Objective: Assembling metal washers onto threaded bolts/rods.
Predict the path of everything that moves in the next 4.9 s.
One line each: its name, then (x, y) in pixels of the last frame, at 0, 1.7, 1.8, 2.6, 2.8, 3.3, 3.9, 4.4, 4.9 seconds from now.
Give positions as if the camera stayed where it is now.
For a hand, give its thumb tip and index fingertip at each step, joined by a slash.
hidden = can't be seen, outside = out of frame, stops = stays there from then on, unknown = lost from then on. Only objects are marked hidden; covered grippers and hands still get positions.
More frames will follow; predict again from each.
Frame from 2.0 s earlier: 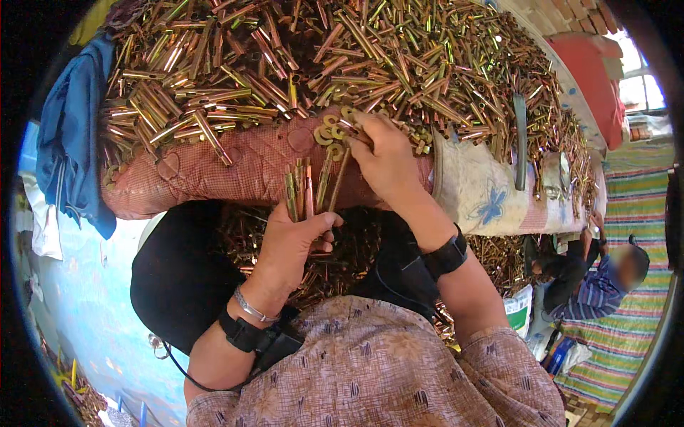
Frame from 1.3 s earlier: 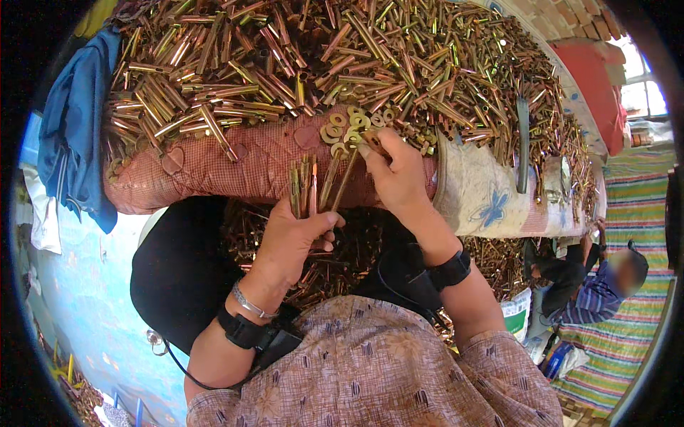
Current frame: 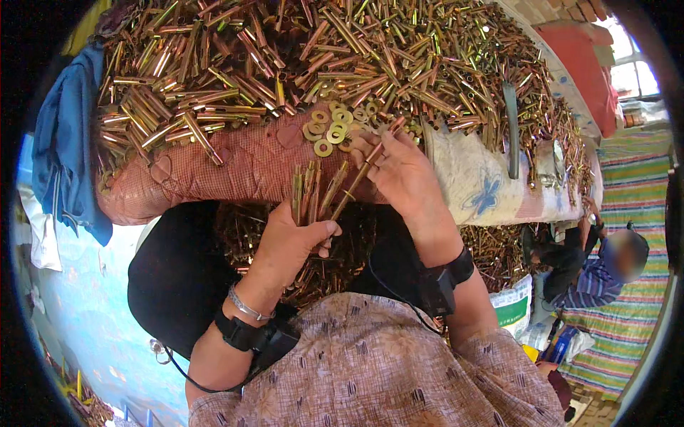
bunch of brass-coloured anchor bolts: (313, 197) (309, 185) (307, 186) (299, 188) (292, 188) (288, 188) (291, 188) (306, 189) (318, 196)
threaded metal bolt: hidden (400, 119) (377, 145) (338, 173) (330, 172) (325, 171) (327, 174) (335, 187) (346, 197)
copper-coloured metal sleeve: hidden hidden hidden hidden hidden hidden (358, 130) (370, 159) (384, 176)
left hand: (334, 225)/(329, 208) (333, 207)/(331, 190) (332, 206)/(330, 189) (327, 210)/(320, 194) (321, 208)/(315, 195) (319, 207)/(313, 193) (319, 207)/(312, 191) (324, 218)/(319, 194) (326, 227)/(324, 202)
right hand: (389, 132)/(379, 127) (437, 96)/(435, 96) (418, 112)/(415, 113) (370, 113)/(353, 101) (369, 100)/(356, 87) (327, 125)/(328, 111) (348, 140)/(358, 132) (361, 165)/(364, 149) (390, 172)/(383, 164)

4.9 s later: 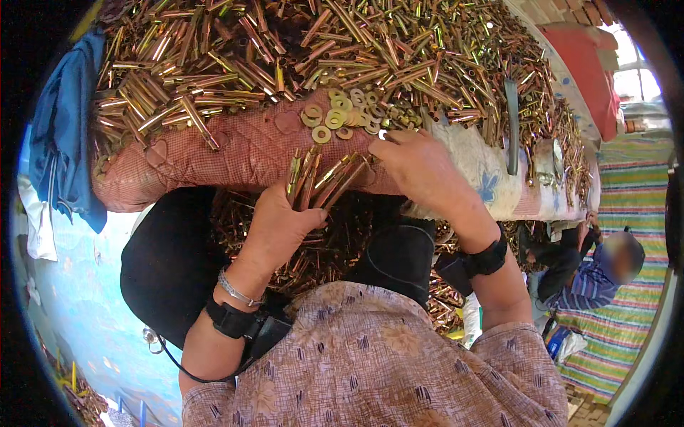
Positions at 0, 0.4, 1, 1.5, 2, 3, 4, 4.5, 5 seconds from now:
bunch of brass-coloured anchor bolts: (315, 184) (327, 193) (319, 205) (299, 243) (300, 243) (294, 227) (294, 228) (289, 232) (285, 237)
threaded metal bolt: (344, 186) (356, 197) (350, 223) (336, 249) hidden hidden hidden hidden hidden
copper-coloured metal sleeve: (384, 165) (395, 180) (413, 203) (379, 206) (338, 224) hidden hidden hidden hidden
flat brass washer: hidden hidden (380, 212) (352, 230) hidden hidden hidden hidden hidden
small brass hex nut: hidden hidden hidden hidden hidden hidden (385, 135) (348, 210) (342, 216)
left hand: (323, 215)/(321, 190) (315, 218)/(313, 192) (312, 246)/(318, 200) (318, 276)/(309, 243) (315, 268)/(314, 237) (310, 250)/(305, 228) (308, 252)/(306, 232) (305, 255)/(303, 235) (303, 260)/(297, 241)
right hand: (389, 161)/(383, 153) (390, 184)/(387, 174) (417, 205)/(415, 199) (378, 196)/(383, 191) (325, 235)/(327, 227) (391, 130)/(395, 122) (384, 139)/(391, 129) (351, 214)/(348, 208) (346, 220)/(341, 213)

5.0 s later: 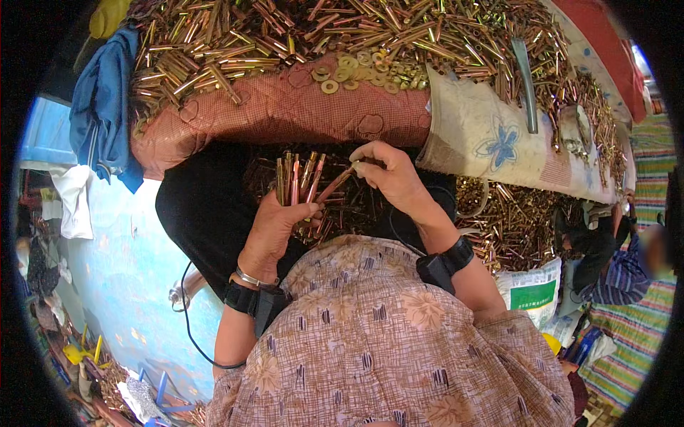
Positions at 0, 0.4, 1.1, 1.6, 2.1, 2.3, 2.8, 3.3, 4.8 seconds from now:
small brass hex nut: (355, 164) (349, 170) (352, 171) (346, 174) stops
left hand: (316, 204)/(313, 188) (312, 209)/(308, 191) (310, 205)/(305, 190) (309, 207)/(304, 191) (309, 207)/(303, 192) stops
right hand: (358, 167)/(355, 162) (349, 168)/(354, 169) (345, 165)/(351, 171) (345, 166)/(348, 172) (344, 168)/(346, 171) (342, 169)/(340, 172) (347, 170)/(342, 171) (348, 174)/(345, 171) (343, 169)/(345, 177)

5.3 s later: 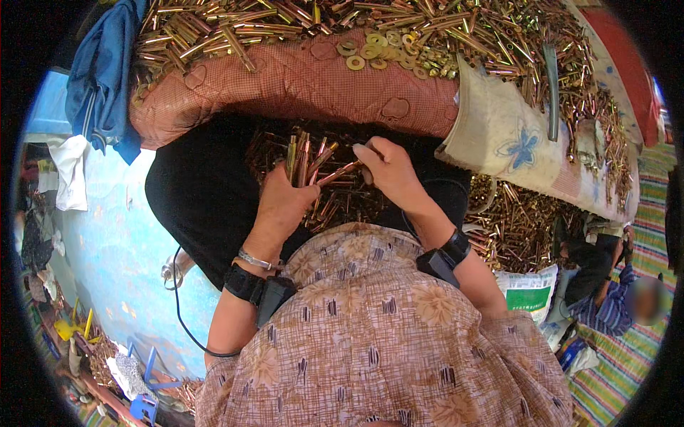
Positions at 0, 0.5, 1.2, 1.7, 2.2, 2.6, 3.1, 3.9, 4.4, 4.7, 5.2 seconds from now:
bunch of brass-coloured anchor bolts: (307, 162) (305, 164) (281, 164) (297, 159) (307, 160) (311, 164) (314, 169) (319, 172) (323, 171) (347, 169) (432, 174)
small brass hex nut: hidden hidden hidden hidden hidden (388, 132) (369, 147) (368, 150) (372, 153) hidden hidden
left hand: (315, 186)/(309, 175) (312, 189)/(308, 172) (293, 184)/(285, 172) (314, 179)/(309, 169) (322, 179)/(319, 170) (327, 187)/(322, 170) (330, 194)/(324, 175) (336, 198)/(329, 178) (336, 201)/(333, 181) (350, 203)/(349, 179) (425, 199)/(425, 179)
right hand: (358, 153)/(361, 159) (355, 153)/(361, 159) (417, 101)/(420, 96) (433, 73)/(439, 61) (430, 77)/(438, 65) (396, 130)/(390, 126) (373, 151)/(368, 138) (373, 159)/(371, 149) (376, 160)/(373, 151) (391, 169)/(393, 159) (463, 193)/(471, 185)

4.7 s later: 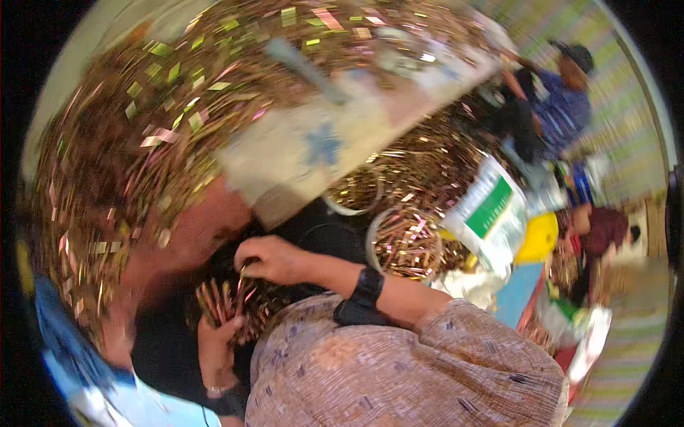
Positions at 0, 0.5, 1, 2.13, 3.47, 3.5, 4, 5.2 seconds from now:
bunch of brass-coloured anchor bolts: (221, 303) (264, 256) (256, 257) (238, 297) (208, 345) (208, 345) (210, 349) (207, 340)
left hand: (240, 322)/(231, 305) (273, 278)/(268, 259) (265, 276)/(261, 267) (257, 312)/(249, 303) (229, 356)/(222, 350) (229, 356)/(222, 350) (230, 357)/(223, 354) (226, 348)/(220, 342)
right hand: (244, 275)/(240, 267) (301, 239)/(301, 228) (289, 242)/(290, 229) (267, 269)/(264, 267) (220, 306)/(225, 306) (217, 307)/(223, 308) (220, 312)/(227, 312) (214, 306)/(224, 307)

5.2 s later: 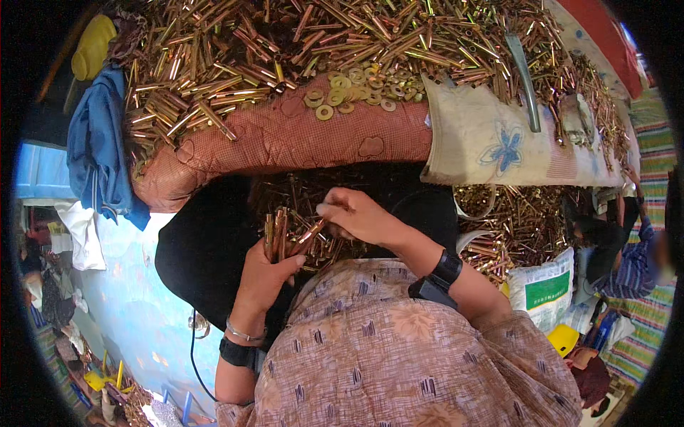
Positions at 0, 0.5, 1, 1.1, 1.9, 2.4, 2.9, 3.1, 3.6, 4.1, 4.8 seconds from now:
bunch of brass-coloured anchor bolts: (286, 236) (253, 217) (276, 211) (285, 210) (296, 208) (297, 210) (301, 210) (302, 213) (301, 213) (296, 216) (294, 218)
small brass hex nut: hidden hidden hidden hidden hidden hidden hidden hidden (353, 179) (343, 193) (340, 200)
left hand: (303, 258)/(298, 247) (265, 228)/(259, 221) (292, 224)/(291, 222) (300, 225)/(300, 223) (308, 222)/(309, 223) (311, 225)/(310, 226) (312, 227)/(312, 229) (315, 229)/(312, 226) (317, 231)/(312, 227) (316, 233)/(311, 230) (314, 236)/(305, 235)
right hand: (321, 209)/(327, 216) (396, 124)/(400, 119) (390, 120)/(393, 112) (390, 122)/(391, 115) (416, 101)/(413, 87) (418, 95)/(409, 78) (417, 102)/(417, 96) (407, 113)/(410, 105) (360, 177)/(352, 173) (348, 196)/(341, 190) (342, 201)/(343, 201)

